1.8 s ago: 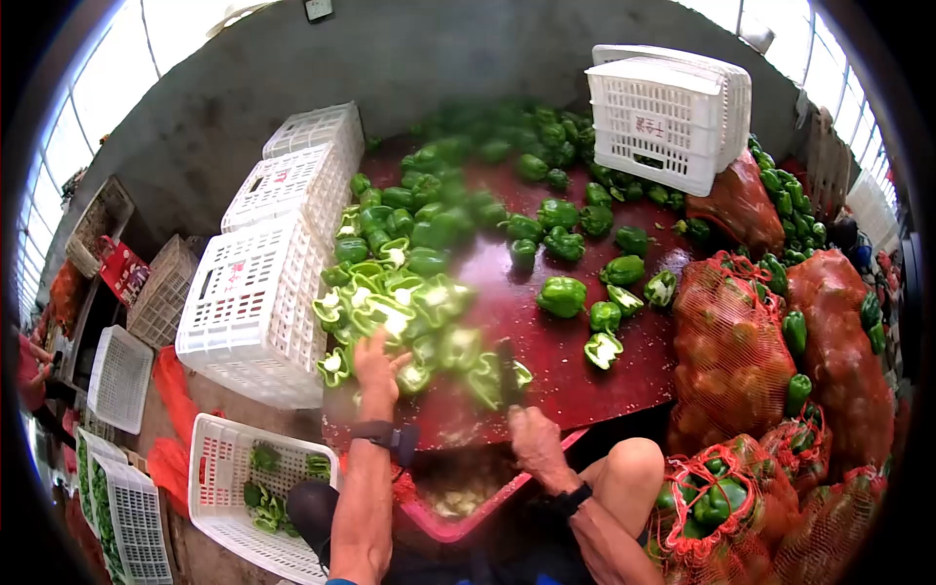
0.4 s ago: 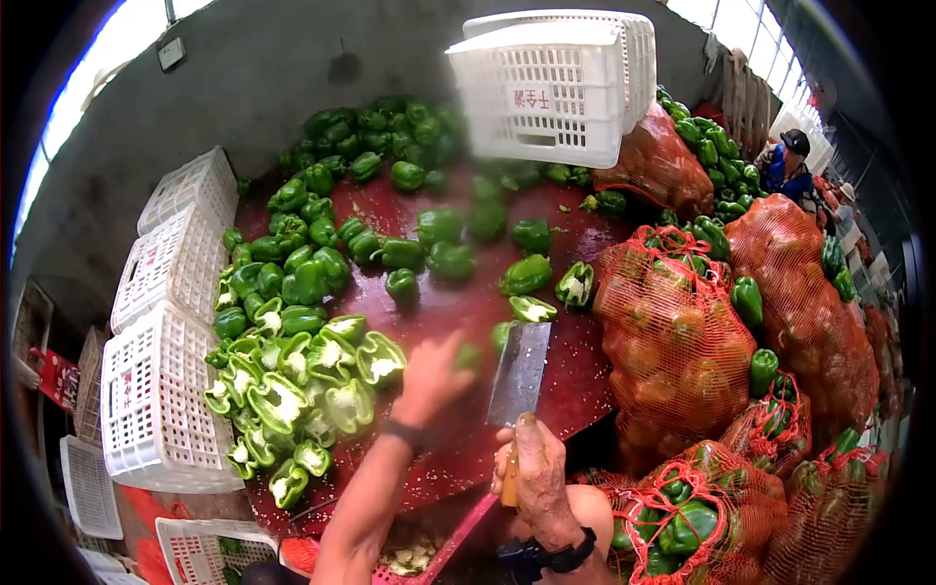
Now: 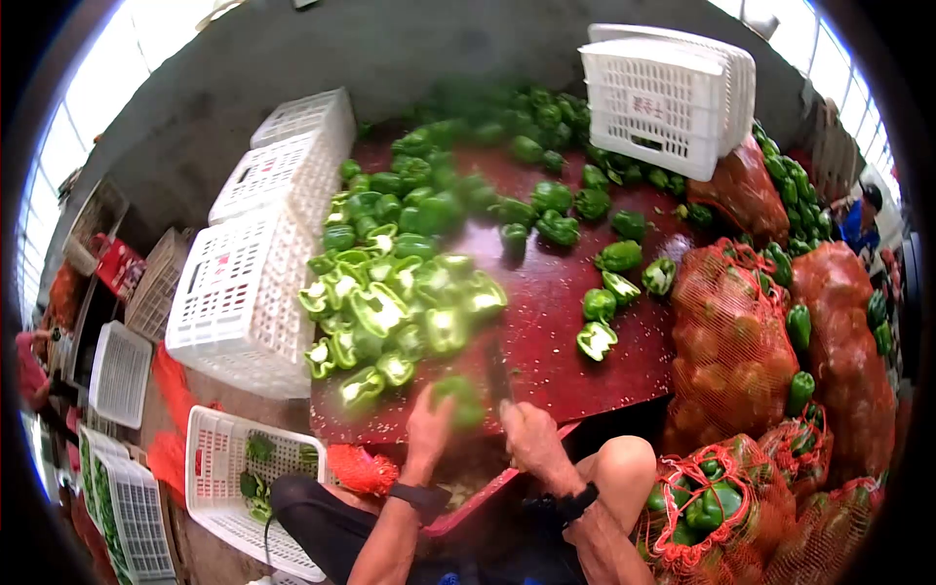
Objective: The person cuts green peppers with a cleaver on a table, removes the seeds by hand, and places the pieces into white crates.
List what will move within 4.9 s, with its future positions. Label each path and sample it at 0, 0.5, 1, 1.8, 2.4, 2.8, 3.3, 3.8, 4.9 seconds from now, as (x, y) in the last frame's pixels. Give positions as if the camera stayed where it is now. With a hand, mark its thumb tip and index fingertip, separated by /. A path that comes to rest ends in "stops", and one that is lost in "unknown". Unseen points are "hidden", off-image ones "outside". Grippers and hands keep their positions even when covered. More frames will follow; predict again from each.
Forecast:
cleaver with wooden handle: (497, 374) (470, 417) hidden hidden hidden (622, 269) (629, 262) (565, 273) (442, 410)
large green bell pepper: (458, 401) (448, 395) (458, 393) (466, 389) (448, 312) (461, 324) stops
small green bell pepper: (598, 304) (598, 304) (598, 304) (598, 304) (598, 304) (598, 304) (542, 332) (466, 367) (427, 406)
left hand: (451, 398)/(433, 383) (450, 407)/(433, 388) (448, 410)/(433, 390) (449, 406)/(429, 382) (440, 325)/(428, 292) (569, 303)/(569, 276) (610, 311)/(609, 292) (481, 382)/(458, 348) (429, 420)/(416, 403)
right hand: (505, 413)/(511, 424) (485, 447)/(498, 452) (467, 427)/(473, 431) (495, 423)/(510, 429) (469, 351)/(484, 369) (624, 294)/(606, 315) (629, 292)/(611, 311) (566, 307)/(564, 329) (457, 446)/(461, 449)

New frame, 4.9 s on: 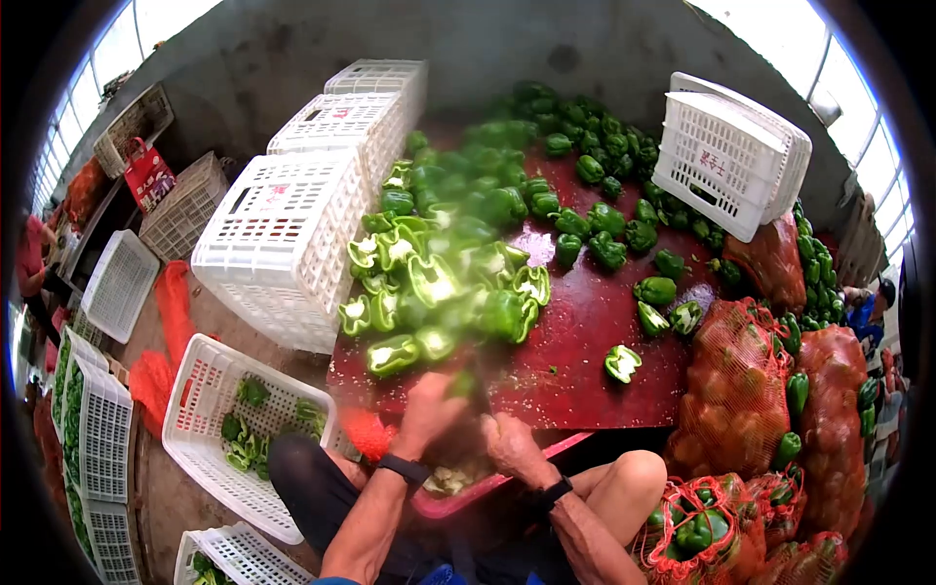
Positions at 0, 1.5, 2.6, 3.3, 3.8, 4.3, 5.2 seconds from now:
cleaver with wooden handle: (480, 392) (672, 296) (602, 302) stops
small green bell pepper: (462, 385) (443, 338) hidden hidden hidden hidden hidden
elongated green bell pepper: (655, 290) (655, 290) (655, 290) (559, 315) (556, 362) (557, 364) (553, 351)
dark green bell pepper: (668, 263) (668, 263) (562, 280) stops
left hand: (464, 399)/(453, 380) (458, 346)/(458, 337) (450, 336)/(451, 328) (536, 353)/(540, 342) (558, 371)/(554, 349) (565, 387)/(559, 354) (542, 360)/(543, 352)
right hand: (485, 430)/(489, 434) (665, 312)/(671, 323) (627, 315)/(635, 314) (568, 325)/(575, 294) (553, 316)/(558, 304) (564, 312)/(574, 316) (638, 256)/(641, 258)

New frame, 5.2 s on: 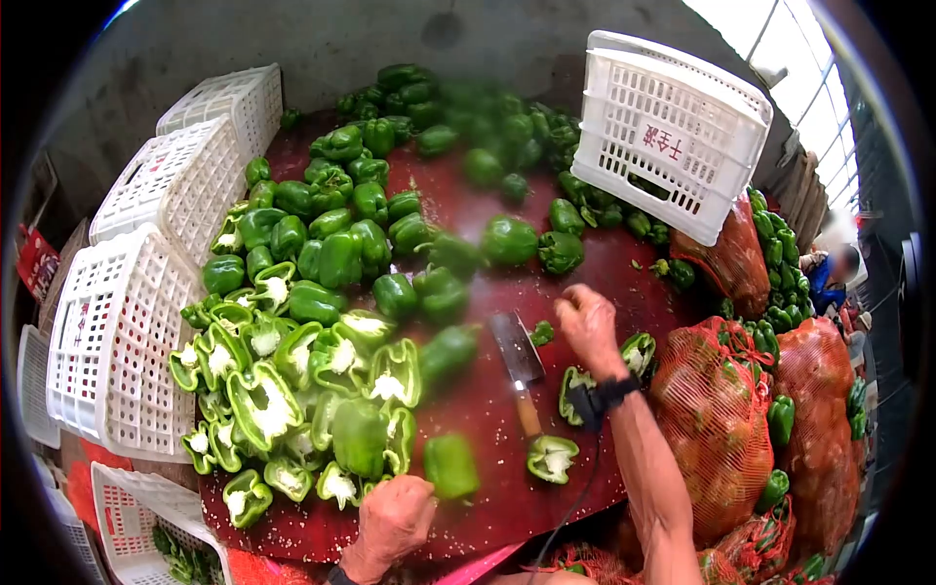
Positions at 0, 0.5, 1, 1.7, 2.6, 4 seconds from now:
cleaver with wooden handle: (518, 355) (518, 355) (518, 355) (518, 355) (518, 353) (332, 558)
round green bell pepper: (560, 252) (557, 248) (549, 328) outside (302, 553) (282, 559)
left hand: (430, 499)/(429, 493) (416, 490)/(419, 479) (406, 500)/(405, 479) outside (294, 566)/(275, 548) (296, 576)/(272, 557)
right hand: (562, 302)/(567, 302) (556, 252)/(567, 243) (582, 330)/(572, 316) outside (513, 423)/(522, 413) outside

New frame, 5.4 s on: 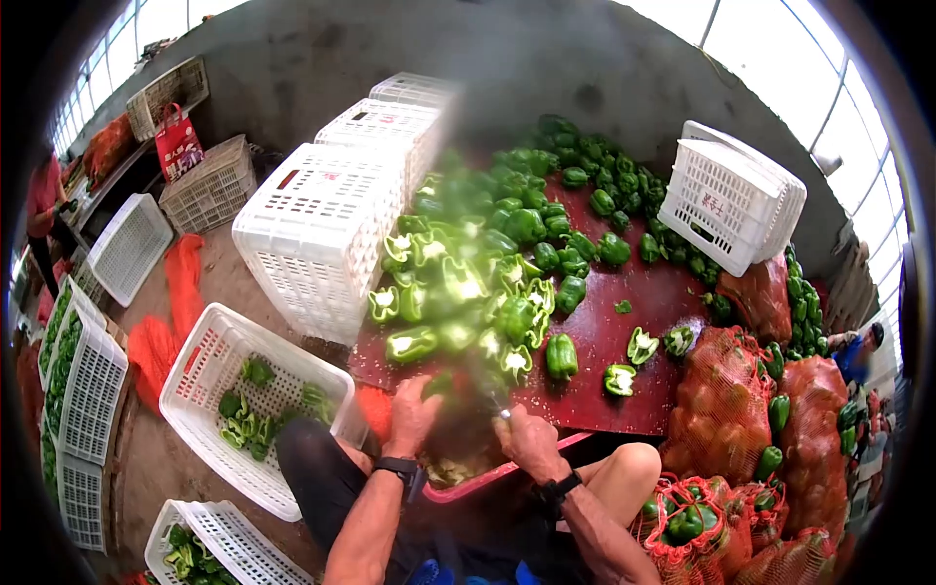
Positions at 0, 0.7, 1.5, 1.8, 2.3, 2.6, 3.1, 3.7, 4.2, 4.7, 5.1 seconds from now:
cleaver with wooden handle: (494, 398) (478, 403) (457, 404) (474, 396) (527, 372) (545, 345) (568, 336) (553, 355) (570, 338) stops
round green bell pepper: (442, 386) (451, 379) (443, 375) (421, 373) (425, 354) (423, 322) hidden hidden hidden hidden hidden
green pepper half: hidden hidden hidden hidden hidden hidden (485, 361) (479, 371) (482, 391) (494, 404) (472, 396)
left hand: (438, 399)/(430, 380) (456, 401)/(436, 369) (428, 388)/(420, 367) (414, 382)/(411, 376) (419, 367)/(416, 360) (413, 331)/(405, 312) (462, 358)/(464, 343) (467, 375)/(471, 358) (469, 388)/(478, 372) (482, 399)/(483, 386) (465, 392)/(466, 387)
right hand: (498, 420)/(515, 424) (490, 420)/(494, 421) (457, 417)/(469, 414) (497, 423)/(493, 419) (531, 390)/(539, 392) (551, 380)/(552, 389) (573, 369)/(569, 384) (562, 378)/(560, 392) (565, 365)/(577, 361) (500, 407)/(495, 399) (498, 411)/(486, 415)

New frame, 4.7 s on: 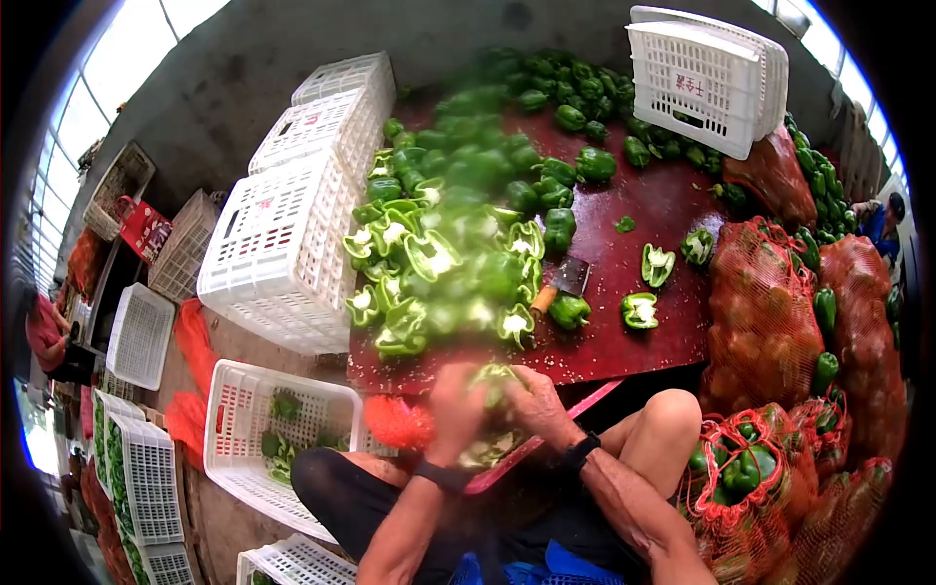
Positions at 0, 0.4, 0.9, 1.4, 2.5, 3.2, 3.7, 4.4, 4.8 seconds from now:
green pepper half: (493, 386) (463, 385) (484, 403) (483, 415) (473, 377) (478, 368) (390, 409) hidden hidden
left hand: (478, 383)/(475, 370) (459, 380)/(459, 374) (477, 388)/(476, 387) (482, 391)/(487, 390) (374, 343)/(378, 335) (334, 321)/(333, 318) (313, 324)/(311, 318) (272, 303)/(274, 298) (281, 301)/(281, 301)
right hand: (501, 386)/(496, 377) (494, 396)/(484, 402) (493, 396)/(497, 387) (503, 404)/(489, 394) (467, 364)/(468, 360) (486, 363)/(489, 363) (389, 407)/(390, 409) (418, 316)/(416, 307) (426, 311)/(418, 301)

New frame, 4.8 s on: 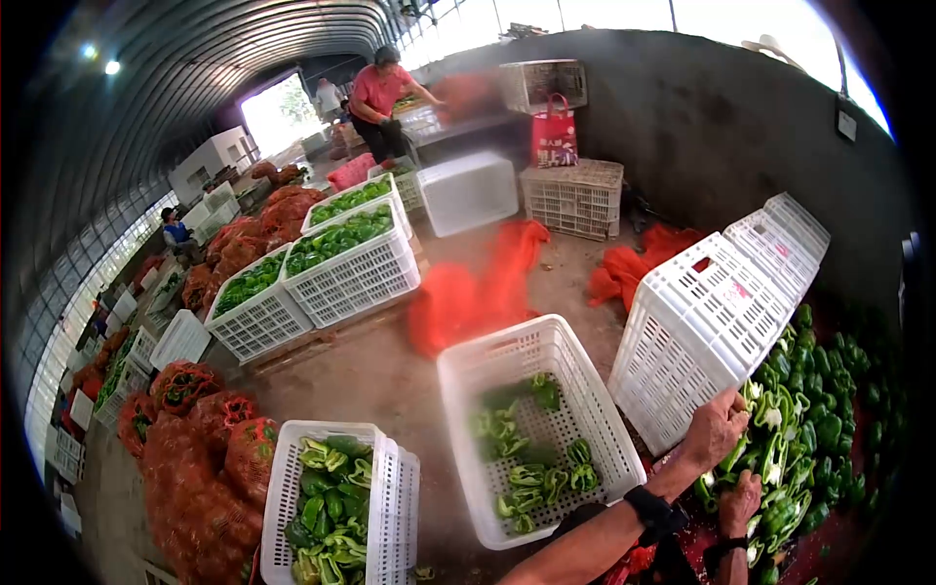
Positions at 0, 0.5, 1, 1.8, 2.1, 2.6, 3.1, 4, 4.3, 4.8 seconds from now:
green pepper half: hidden hidden (736, 502) (756, 497) (754, 504) (777, 517) (739, 541) (734, 531) (729, 525) (747, 534)
left hand: (744, 412)/(739, 408) (747, 425)/(741, 420) (767, 484)/(767, 479) (775, 461)/(792, 463) (776, 480)/(787, 480) (776, 462)/(769, 462) (767, 458)/(754, 460) (756, 521)/(749, 520) (741, 512)/(749, 505) (736, 537)/(763, 525)
right hand: (736, 491)/(742, 482) (735, 488)/(741, 477) (755, 491)/(765, 471) (782, 523)/(776, 519) (777, 506)/(771, 497) (772, 527)/(769, 514) (742, 541)/(737, 535) (743, 527)/(745, 519) (753, 521)/(752, 515) (761, 528)/(757, 524)

